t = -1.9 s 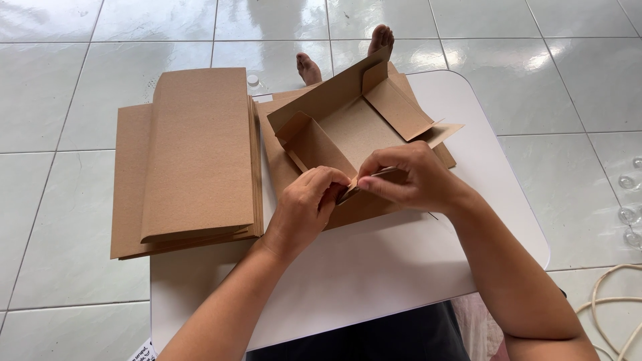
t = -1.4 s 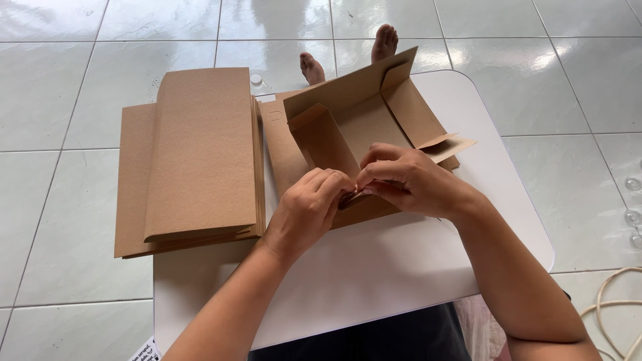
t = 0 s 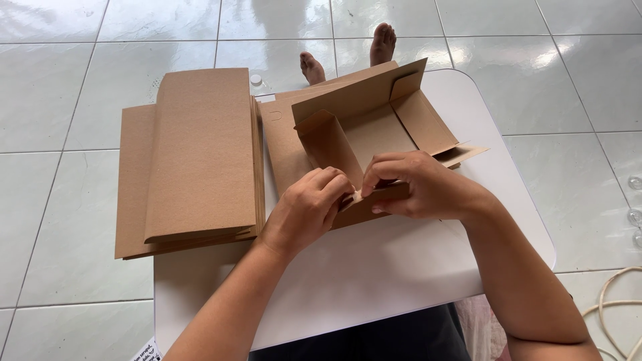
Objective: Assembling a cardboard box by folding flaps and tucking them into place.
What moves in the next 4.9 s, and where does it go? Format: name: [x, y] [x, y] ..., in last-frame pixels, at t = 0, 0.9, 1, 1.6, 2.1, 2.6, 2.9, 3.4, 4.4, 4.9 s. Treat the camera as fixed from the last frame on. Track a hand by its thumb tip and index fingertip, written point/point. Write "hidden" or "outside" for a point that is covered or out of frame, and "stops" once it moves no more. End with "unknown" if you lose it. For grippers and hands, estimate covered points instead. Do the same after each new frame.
partly folded brown cardboard box: [375, 138] [374, 136] [373, 139] [372, 140] [371, 141] [370, 139] [379, 144] [376, 147] [375, 152] [377, 154]
left hand: [342, 191]/[344, 194] [353, 195]/[348, 203] [347, 193]/[348, 195] [342, 182]/[337, 191] [338, 177]/[338, 186] [326, 169]/[329, 177] [336, 177]/[330, 182] [316, 181]/[313, 167] [323, 187]/[322, 157] [334, 187]/[328, 163]
right hand: [374, 209]/[368, 197] [378, 197]/[378, 201] [371, 194]/[372, 193] [360, 189]/[369, 190] [368, 193]/[377, 199] [363, 201]/[355, 190] [359, 200]/[356, 191] [357, 210]/[333, 186] [421, 155]/[413, 143] [443, 135]/[423, 122]

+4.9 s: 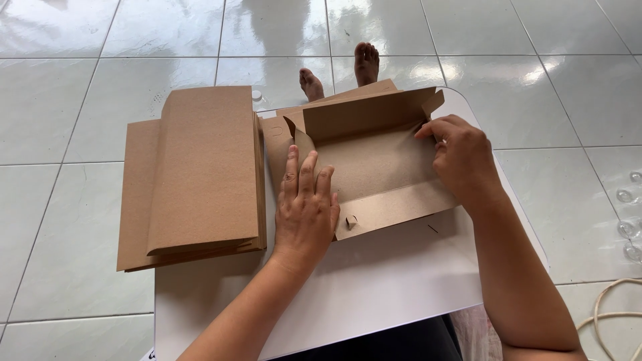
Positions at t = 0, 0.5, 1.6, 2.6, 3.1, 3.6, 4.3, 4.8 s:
partly folded brown cardboard box: [374, 162] [374, 164] [369, 165] [377, 179] [380, 179] [386, 186] stops
left hand: [332, 195]/[326, 171] [328, 198]/[311, 166] [325, 193]/[311, 169] [311, 179]/[309, 169] [306, 197]/[306, 147] [306, 184]/[310, 153] [303, 170]/[267, 141] [304, 159]/[286, 134]
right hand: [438, 144]/[418, 132] [459, 135]/[437, 120] [457, 149]/[444, 124] [439, 130]/[449, 125] [447, 125]/[451, 117] [451, 125]/[453, 116] [458, 126]/[461, 103] [444, 132]/[453, 111]

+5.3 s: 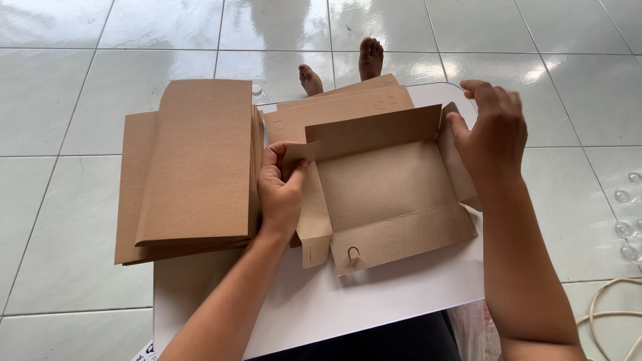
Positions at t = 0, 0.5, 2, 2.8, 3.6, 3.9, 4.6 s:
partly folded brown cardboard box: [385, 188] [390, 204] [385, 210] [386, 210] [383, 212] stops
left hand: [308, 160]/[298, 146] [314, 162]/[313, 153] [318, 179]/[325, 182] [319, 175]/[321, 171] [325, 179]/[316, 172] [323, 180]/[316, 182] [320, 181]/[316, 182]
right hand: [453, 115]/[464, 87] [350, 133]/[349, 132] [327, 161]/[314, 155] [326, 163]/[315, 153] [340, 176]/[315, 146] stops

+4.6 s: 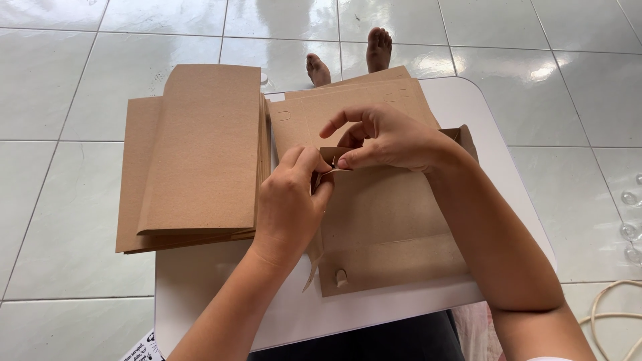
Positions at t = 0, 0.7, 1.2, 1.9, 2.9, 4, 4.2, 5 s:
partly folded brown cardboard box: [386, 211] [388, 212] [389, 214] [387, 212] [400, 210] stops
left hand: [325, 176]/[321, 176] [333, 181]/[328, 191] [330, 186]/[327, 184] [327, 180]/[325, 183] [339, 175]/[347, 153] [344, 187]/[364, 187] [347, 186]/[365, 197] [344, 182]/[361, 183]
right hand: [343, 168]/[323, 138] [343, 177]/[322, 149] [342, 175]/[322, 146] [342, 170]/[323, 149] [355, 142]/[348, 133] [344, 168]/[339, 148] [346, 171]/[342, 153] [344, 170]/[339, 155]

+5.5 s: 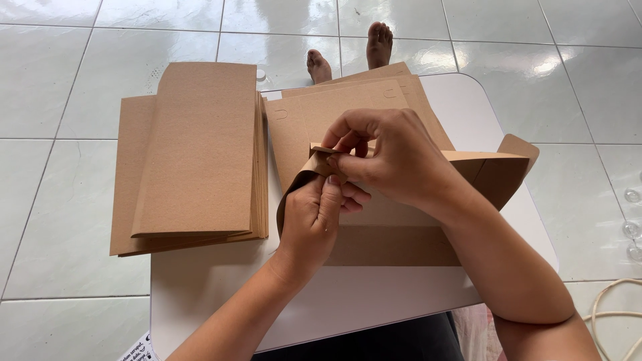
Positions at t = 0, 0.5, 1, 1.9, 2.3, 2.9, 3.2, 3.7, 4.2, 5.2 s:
partly folded brown cardboard box: [393, 213] [392, 213] [389, 213] [386, 213] [384, 209] [378, 216] [380, 196] [378, 213] [389, 215] [393, 220]
left hand: [337, 178]/[358, 190] [345, 182]/[364, 180] [347, 181]/[360, 182] [331, 172]/[349, 175] [325, 173]/[344, 167] [322, 166]/[341, 164] [393, 231]/[407, 231] [305, 156]/[309, 150] [312, 170]/[313, 160] [311, 170]/[312, 169]
right hand: [333, 161]/[329, 154] [333, 166]/[329, 160] [338, 167]/[329, 162] [335, 169]/[319, 163] [333, 169]/[340, 168] [323, 144]/[336, 141] [336, 125]/[345, 127] [329, 155]/[331, 147] [334, 157]/[329, 154] [339, 156]/[340, 156]

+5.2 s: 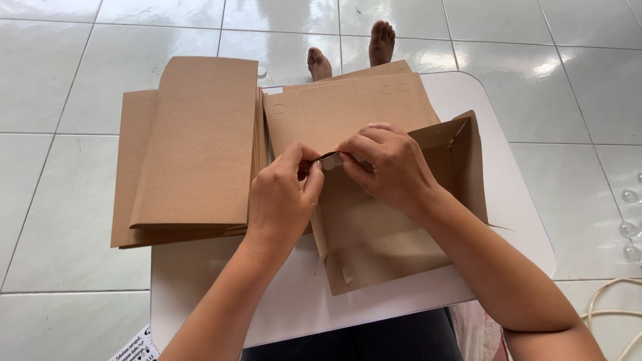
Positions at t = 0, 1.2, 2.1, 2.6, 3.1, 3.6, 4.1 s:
partly folded brown cardboard box: [396, 216] [402, 199] [399, 201] [398, 200] [398, 200] [400, 198] [406, 181]
left hand: [315, 166]/[316, 165] [316, 157]/[315, 161] [315, 166]/[324, 163] [315, 170]/[313, 144] [304, 162]/[325, 141] [310, 156]/[326, 142] [313, 176]/[352, 169]
right hand: [342, 152]/[344, 152] [327, 167]/[328, 162] [334, 162]/[339, 149] [326, 153]/[328, 151] [329, 151]/[332, 146] [335, 155]/[334, 138] [356, 113]/[361, 107]

